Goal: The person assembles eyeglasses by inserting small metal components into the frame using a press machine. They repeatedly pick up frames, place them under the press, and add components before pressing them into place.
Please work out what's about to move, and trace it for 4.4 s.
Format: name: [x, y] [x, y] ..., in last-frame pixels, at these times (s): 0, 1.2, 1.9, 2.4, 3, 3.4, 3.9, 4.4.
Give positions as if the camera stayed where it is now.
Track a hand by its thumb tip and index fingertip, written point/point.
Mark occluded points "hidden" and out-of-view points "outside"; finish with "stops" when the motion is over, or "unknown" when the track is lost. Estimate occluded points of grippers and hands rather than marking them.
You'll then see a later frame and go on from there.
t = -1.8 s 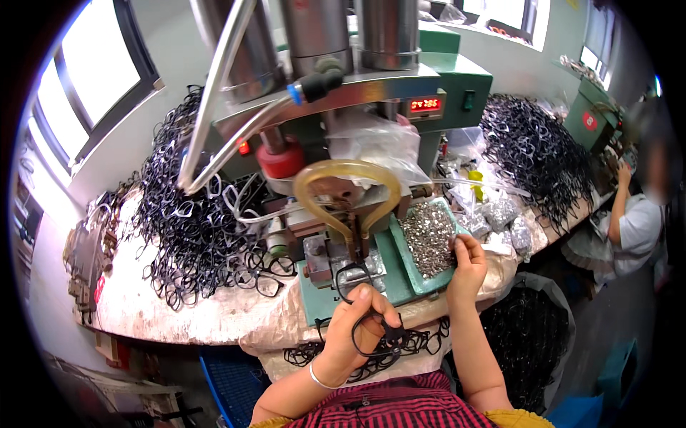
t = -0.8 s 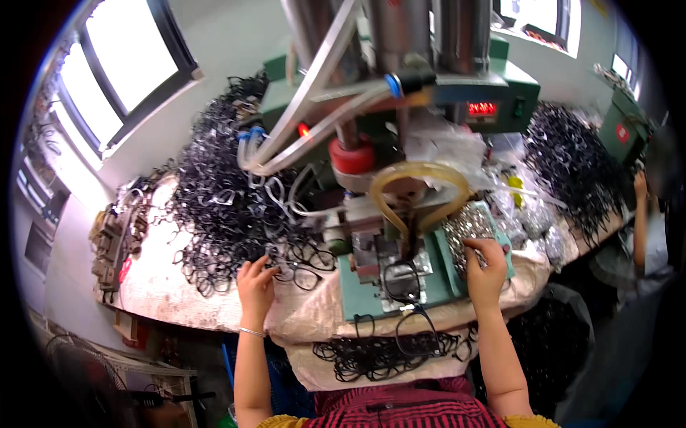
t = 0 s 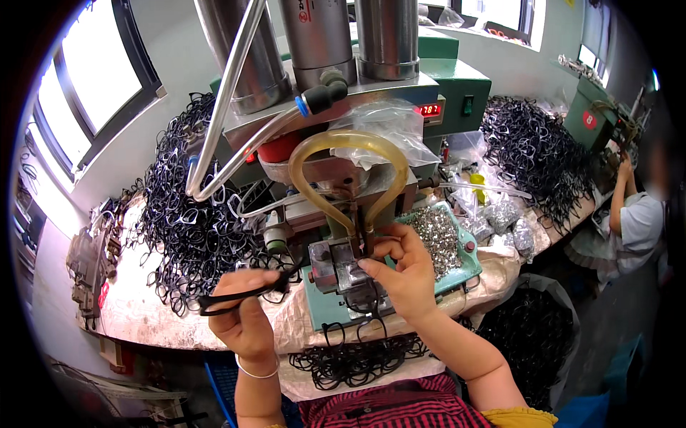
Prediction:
black eyeglass frame: [247, 293] [369, 314] [369, 314] [369, 314] hidden hidden hidden hidden
clear eyeglass frame: hidden [234, 275] [228, 260] [232, 282] [371, 318] stops
left hand: [248, 290]/[254, 281] [240, 298]/[242, 290] [223, 265]/[225, 277] [234, 288]/[238, 276] [369, 322]/[377, 313] [287, 353]/[282, 348] [251, 286]/[252, 277] [244, 264]/[247, 270]
right hand: [365, 263]/[376, 227] [447, 234]/[447, 231] [441, 263]/[440, 257] [365, 263]/[377, 228] [434, 248]/[436, 242] [459, 240]/[457, 237] [436, 248]/[436, 241] [403, 258]/[401, 250]

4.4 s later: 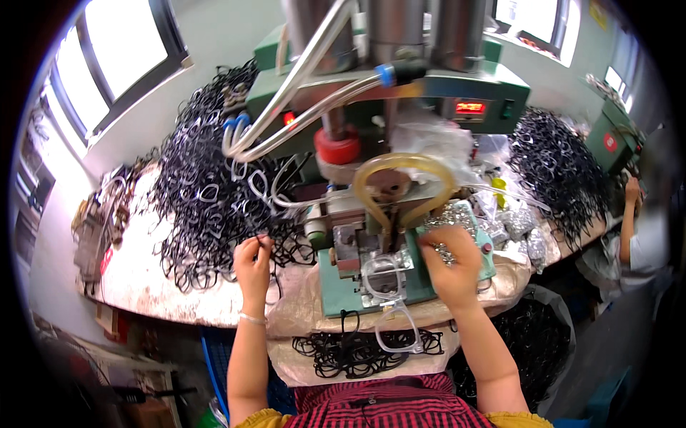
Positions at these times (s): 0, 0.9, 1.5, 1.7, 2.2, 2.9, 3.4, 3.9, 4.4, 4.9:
black eyeglass frame: [268, 262] [392, 335] [392, 306] [392, 306] [392, 306] [392, 306] hidden hidden hidden hidden
black eyeglass frame: hidden hidden hidden hidden [271, 260] [286, 286] [385, 309] [392, 305] stops
black eyeglass frame: hidden [273, 283] [273, 283] [273, 283] [273, 283] [273, 283] [273, 283] [273, 283] [269, 274] [265, 262]
left hand: [263, 241]/[264, 248] [392, 302]/[401, 323] [353, 350]/[370, 345] outside [271, 258]/[270, 251] [256, 266]/[282, 268] [391, 296]/[401, 308] [354, 322]/[364, 329] [281, 268]/[275, 268] [267, 254]/[271, 247]
right hand: [428, 252]/[428, 245] [435, 251]/[438, 235] [471, 238]/[473, 234] [466, 237]/[468, 233] [453, 244]/[454, 239] [399, 249]/[411, 224] [445, 249]/[449, 236] [454, 239]/[452, 235] [443, 242]/[444, 235] [439, 262]/[441, 252]

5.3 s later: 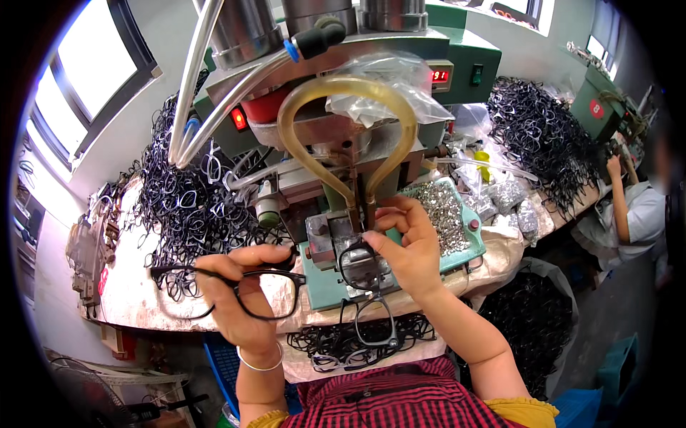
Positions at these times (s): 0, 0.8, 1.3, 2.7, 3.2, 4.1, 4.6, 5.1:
black eyeglass frame: [227, 289] [367, 289] [387, 289] hidden hidden hidden hidden hidden
black eyeglass frame: hidden hidden hidden [209, 259] [365, 294] [369, 294] [369, 294] hidden
black eyeglass frame: hidden hidden hidden hidden [257, 272] [253, 266] [252, 264] [225, 226]
left hand: [207, 272]/[240, 266] [370, 271]/[384, 287] [187, 289]/[186, 284] [211, 237]/[239, 235] [376, 276]/[386, 288] [260, 261]/[255, 255] [243, 253]/[244, 257] [232, 248]/[236, 233]
right hand: [369, 235]/[383, 202] [419, 214]/[421, 207] [453, 219]/[455, 213] [365, 242]/[376, 210] [428, 231]/[430, 222] [431, 216]/[432, 209] [393, 231]/[395, 222] [362, 243]/[376, 201]

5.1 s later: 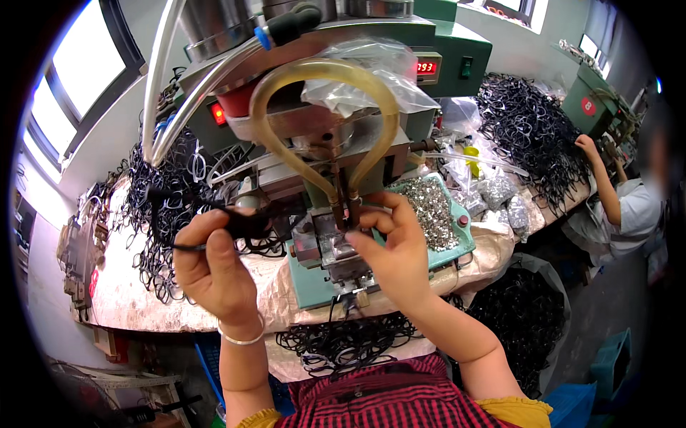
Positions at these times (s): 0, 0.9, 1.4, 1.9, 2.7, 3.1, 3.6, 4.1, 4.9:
black eyeglass frame: [209, 223] [355, 295] [355, 293] [351, 297] [351, 297] [351, 297] hidden hidden hidden
black eyeglass frame: hidden hidden hidden hidden [237, 265] [219, 260] [359, 292] stops
left hand: [216, 245]/[221, 229] [351, 304]/[365, 292] [351, 307]/[366, 290] [247, 242]/[245, 237] [227, 251]/[232, 250] [231, 261]/[234, 251] [359, 304]/[369, 290] [349, 417]/[321, 427] [233, 258]/[229, 257]
right hand: [351, 239]/[366, 197] [426, 232]/[429, 229] [448, 220]/[446, 215] [410, 215]/[410, 206] [365, 223]/[374, 203] [352, 235]/[364, 198] [430, 226]/[433, 220] [438, 203]/[439, 201] [426, 240]/[427, 233]

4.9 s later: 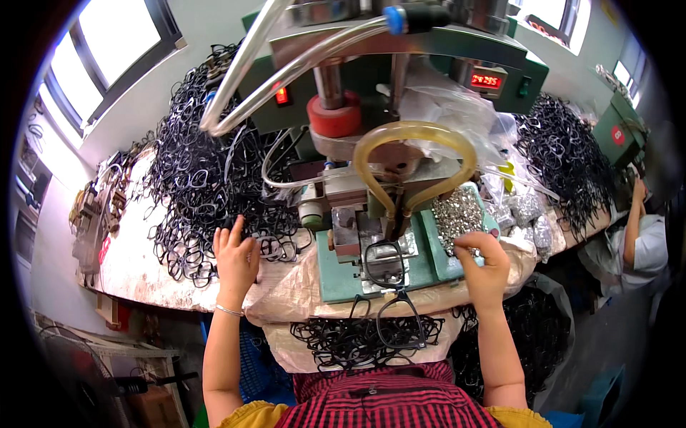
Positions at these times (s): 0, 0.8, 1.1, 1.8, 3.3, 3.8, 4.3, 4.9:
clear eyeglass frame: hidden [295, 267] [394, 296] [407, 343] stops
black eyeglass frame: hidden hidden hidden hidden [312, 274] [388, 293] [397, 295] [397, 295]
left hand: [256, 244]/[252, 243] [320, 263]/[330, 253] [390, 306]/[403, 293] [235, 257]/[234, 255] [341, 276]/[344, 266] [384, 304]/[401, 293] outside [245, 259]/[245, 246]
right hand: [458, 249]/[460, 242] [409, 243]/[415, 213] [459, 228]/[465, 222] [474, 215]/[472, 209] [410, 247]/[417, 213] [437, 229]/[440, 224] [453, 214]/[453, 209] [471, 251]/[474, 245]

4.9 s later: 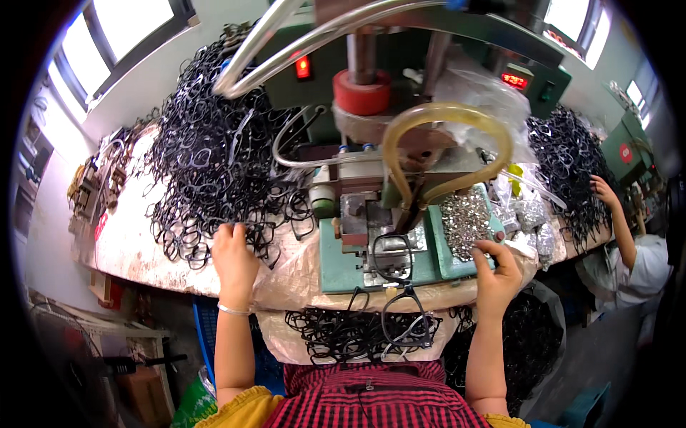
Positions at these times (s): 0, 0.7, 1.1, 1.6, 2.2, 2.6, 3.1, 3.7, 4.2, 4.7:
black eyeglass frame: [244, 238] [255, 222] [393, 293] [396, 287] [396, 287] [396, 287] hidden hidden hidden hidden
black eyeglass frame: hidden hidden hidden [247, 257] [258, 250] [272, 233] [268, 242] [393, 289] stops
left hand: [241, 243]/[243, 230] [287, 203]/[304, 200] [404, 280]/[413, 295] [341, 312]/[346, 301] [250, 249]/[250, 240] [264, 210]/[276, 219] [287, 199]/[298, 185] [410, 263]/[413, 281] [245, 302]/[243, 300] [248, 227]/[254, 217]
right hand: [475, 250]/[479, 244] [404, 233]/[429, 188] [460, 230]/[467, 220] [471, 232]/[477, 228] [487, 246]/[489, 241] [427, 223]/[429, 212] [397, 227]/[410, 195] [459, 228]/[462, 224] [499, 234]/[499, 232] [468, 218]/[469, 212]

